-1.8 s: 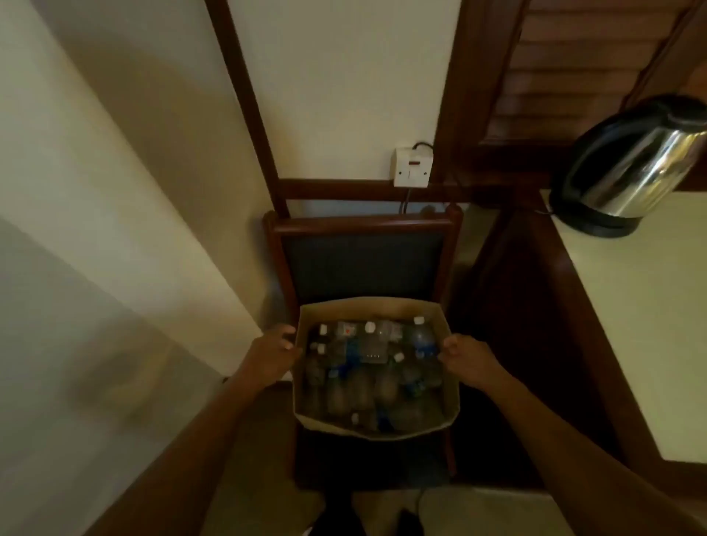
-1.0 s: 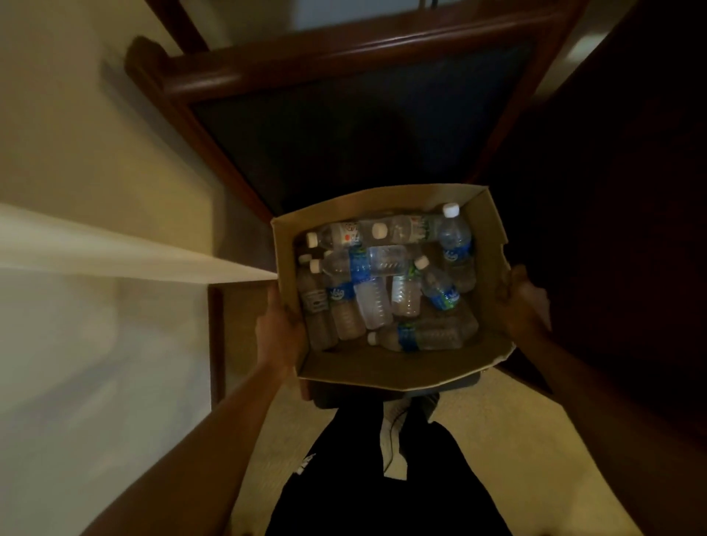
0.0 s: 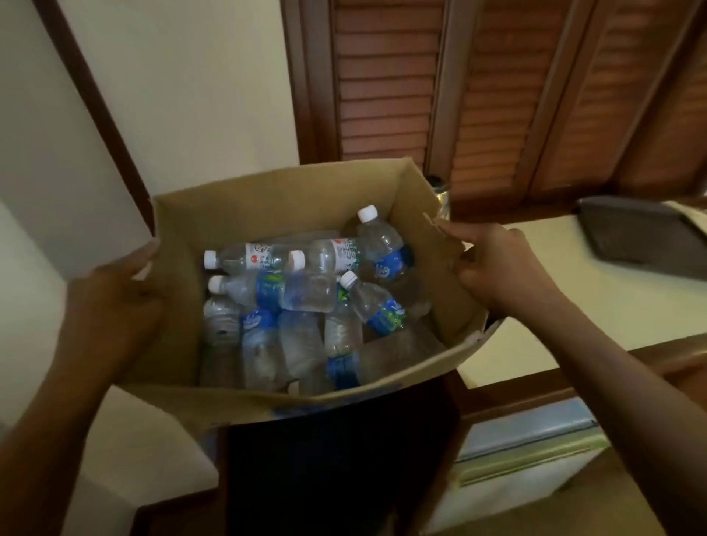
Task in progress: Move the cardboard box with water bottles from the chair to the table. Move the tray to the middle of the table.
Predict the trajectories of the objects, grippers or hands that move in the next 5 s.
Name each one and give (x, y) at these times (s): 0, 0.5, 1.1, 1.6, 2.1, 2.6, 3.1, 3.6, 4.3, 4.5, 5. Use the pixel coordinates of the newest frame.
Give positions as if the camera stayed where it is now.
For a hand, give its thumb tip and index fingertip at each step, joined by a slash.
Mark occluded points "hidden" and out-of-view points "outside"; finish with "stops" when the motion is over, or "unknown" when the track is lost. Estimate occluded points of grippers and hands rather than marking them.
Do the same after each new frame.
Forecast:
cardboard box: (309, 298) (538, 303) (574, 294) (573, 266) (560, 257) (583, 265) stops
dark brown tray: (646, 238) (646, 238) (646, 238) (646, 238) (646, 238) (658, 238) outside outside (659, 265) (657, 262) (663, 267)
left hand: (163, 290)/(154, 243) (412, 247)/(422, 207) (480, 229)/(488, 200) (494, 211)/(493, 186) (510, 212)/(496, 208) outside outside/(703, 215) (689, 253)/(670, 235) (689, 277)/(662, 257) (690, 276)/(661, 253) outside
right hand: (457, 261)/(433, 216) outside outside outside/(706, 220) outside/(688, 219) outside outside outside outside outside outside

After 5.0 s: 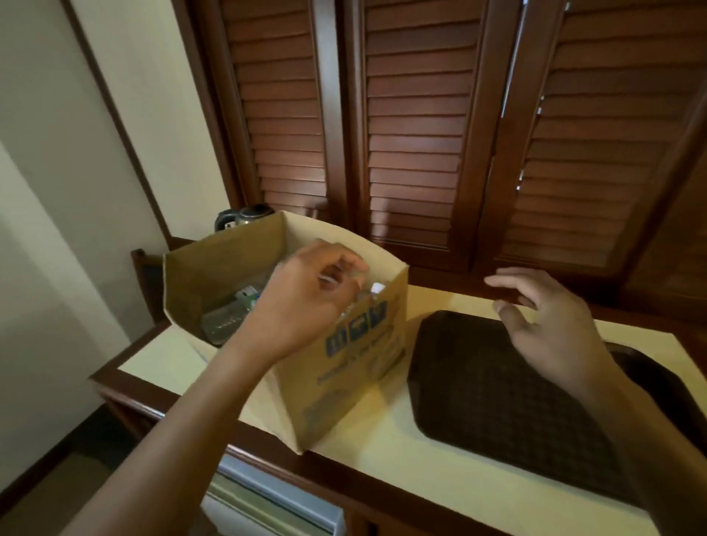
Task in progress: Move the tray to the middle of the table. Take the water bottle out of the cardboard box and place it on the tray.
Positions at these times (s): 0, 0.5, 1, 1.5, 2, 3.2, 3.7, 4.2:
water bottle with blue label: hidden hidden (266, 249) (483, 202) (586, 324) hidden hidden (593, 321)
water bottle with white and green label: (326, 308) (326, 308) (328, 256) (555, 258) (648, 341) hidden hidden (642, 351)
water bottle with white and green label: (313, 286) (313, 286) (313, 286) (313, 286) (313, 286) (313, 286) (307, 282) (332, 247)
left hand: (361, 277)/(367, 270) (260, 305)/(268, 288) (288, 235)/(283, 221) (523, 204)/(487, 162) (615, 340)/(586, 294) (274, 257)/(271, 246) (276, 304)/(277, 295) (277, 304)/(279, 294)
right hand: (495, 305)/(484, 277) (319, 300)/(336, 291) (309, 251)/(328, 238) (535, 245)/(561, 231) (626, 331)/(667, 311) (300, 250)/(302, 241) (312, 294)/(317, 282) (321, 243)/(330, 251)

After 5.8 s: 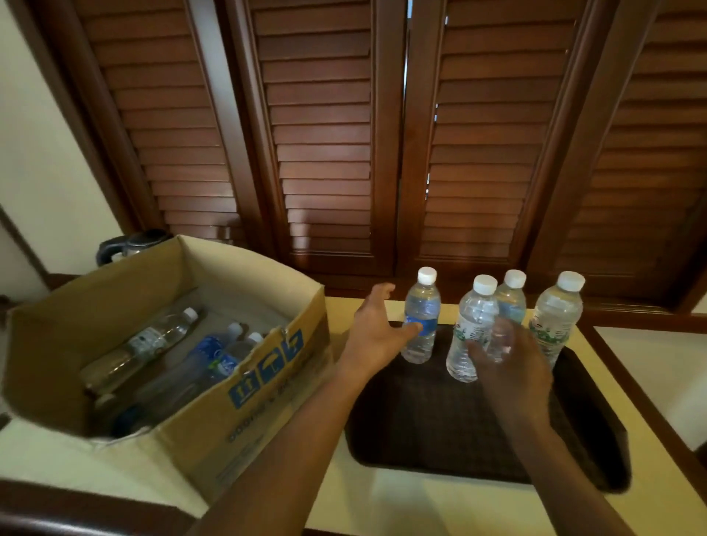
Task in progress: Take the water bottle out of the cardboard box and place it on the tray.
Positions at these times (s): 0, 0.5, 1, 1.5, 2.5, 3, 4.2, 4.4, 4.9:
water bottle with blue label: (421, 317) (420, 296) stops
water bottle with white label: (141, 348) (141, 348) (143, 346) (144, 343) (376, 326) (385, 338) (383, 330) stops
water bottle with dark blue OK label: (199, 359) (199, 359) (196, 374) (195, 302) (425, 354) (425, 352) (429, 334) stops
water bottle with blue and green label: (226, 362) (226, 362) (226, 362) (226, 362) (226, 362) (226, 362) (210, 377) (195, 334) (206, 183)
water bottle with blue and green label: (259, 369) (259, 369) (259, 369) (259, 369) hidden hidden (262, 376) (241, 339) (320, 238)
left hand: (420, 327)/(394, 285) (202, 251)/(203, 243) (171, 345)/(176, 327) (170, 313)/(171, 315) (402, 328)/(371, 298) (404, 344)/(371, 301) (216, 350)/(213, 353) (204, 319)/(204, 315) (214, 186)/(190, 148)
right hand: (470, 344)/(495, 321) (243, 280)/(251, 257) (196, 338)/(218, 323) (185, 293)/(211, 273) (414, 353)/(435, 313) (418, 350)/(445, 300) (252, 374)/(264, 363) (229, 340)/(253, 303) (313, 238)/(387, 161)

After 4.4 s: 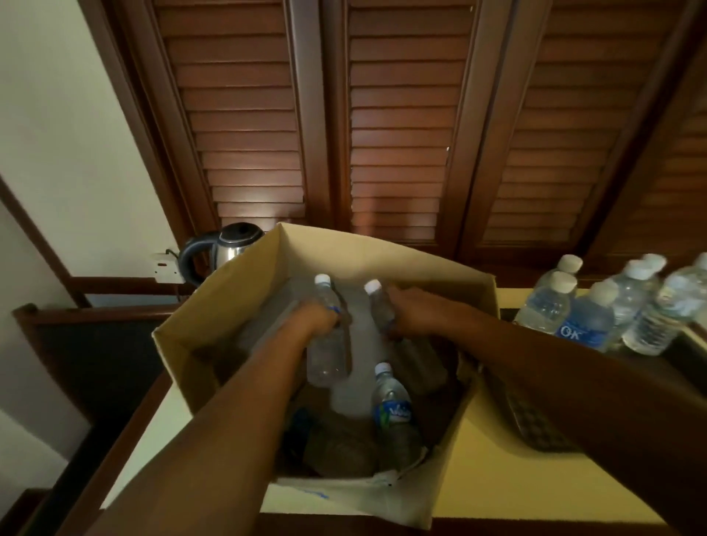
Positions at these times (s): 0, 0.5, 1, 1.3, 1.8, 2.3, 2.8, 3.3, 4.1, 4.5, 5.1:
water bottle with blue and green label: (326, 334) (496, 171) (602, 362) (583, 362) (587, 352) stops
water bottle with blue and green label: (404, 337) (649, 229) (670, 363) (641, 356) (636, 361) stops
water bottle with blue and green label: (326, 445) (326, 445) (326, 445) (326, 445) (326, 445) (326, 445) (314, 442) (353, 398) outside outside (685, 344)
water bottle with blue and green label: (393, 414) (393, 414) (393, 414) (393, 414) (393, 414) (393, 414) (398, 428) (405, 299) outside outside outside
left hand: (342, 318)/(328, 313) (526, 174)/(479, 132) (639, 383)/(594, 340) (615, 387)/(576, 341) (589, 306)/(581, 274) (328, 340)/(307, 334) (280, 379)/(266, 376) (349, 346)/(350, 344) outside outside outside/(705, 279)
right hand: (384, 339)/(388, 298) (644, 229)/(688, 146) (649, 373)/(672, 329) (624, 368)/(643, 322) (618, 294)/(622, 259) (371, 349)/(384, 336) (365, 397)/(388, 388) (399, 273)/(413, 244) outside outside outside

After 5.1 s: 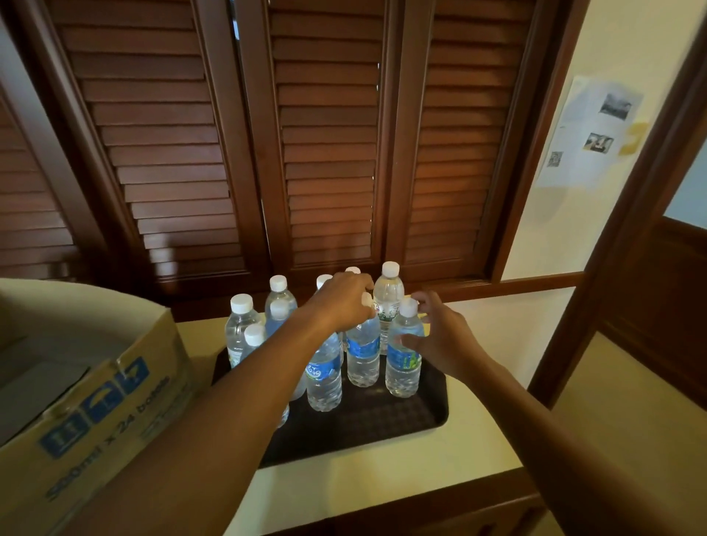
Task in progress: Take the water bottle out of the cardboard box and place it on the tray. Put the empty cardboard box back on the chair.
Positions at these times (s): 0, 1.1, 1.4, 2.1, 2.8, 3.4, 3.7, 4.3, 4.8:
cardboard box: (83, 392) (29, 432) outside outside outside outside outside outside outside
left hand: (374, 310)/(372, 284) outside outside unknown
right hand: (395, 339)/(411, 300) (89, 363)/(154, 340) (55, 356)/(79, 319) outside outside outside outside outside outside

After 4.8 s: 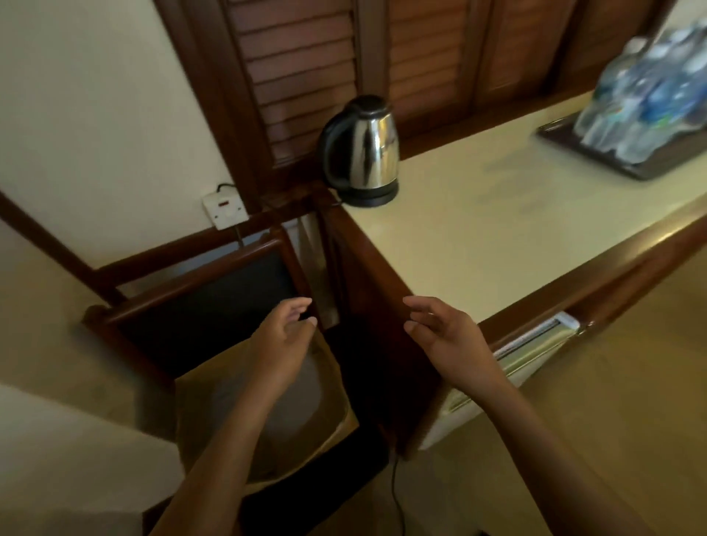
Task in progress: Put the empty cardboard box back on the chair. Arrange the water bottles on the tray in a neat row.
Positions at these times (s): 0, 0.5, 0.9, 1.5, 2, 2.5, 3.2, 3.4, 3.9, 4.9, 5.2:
water bottle with white label: (630, 91) (630, 91) (630, 91) (630, 91) (630, 91) (630, 91) (651, 75) (634, 82) (624, 72) (673, 42) (673, 42)
water bottle with blue and green label: (654, 111) (654, 111) (654, 111) (655, 116) (640, 124) (629, 125) (663, 109) (663, 109) (663, 109) (658, 111) (652, 114)
water bottle with blue and green label: (686, 98) (686, 98) (686, 98) (689, 96) (675, 109) (668, 107) (680, 106) stops
left hand: (312, 314)/(314, 298) (580, 195)/(581, 179) (638, 128)/(638, 116) (676, 136)/(654, 112) (672, 140)/(642, 124) (657, 141)/(616, 131) (687, 46)/(675, 28) (649, 58)/(647, 40) (625, 58)/(613, 40) (674, 116)/(648, 96) (670, 124)/(645, 105)
right hand: (408, 323)/(403, 299) (682, 224)/(674, 203) outside (685, 121)/(701, 96) (677, 131)/(676, 109) (675, 135)/(669, 107) (688, 55)/(672, 38) (686, 47)/(671, 44) (677, 57)/(661, 47) outside/(677, 69) (696, 44)/(668, 42)

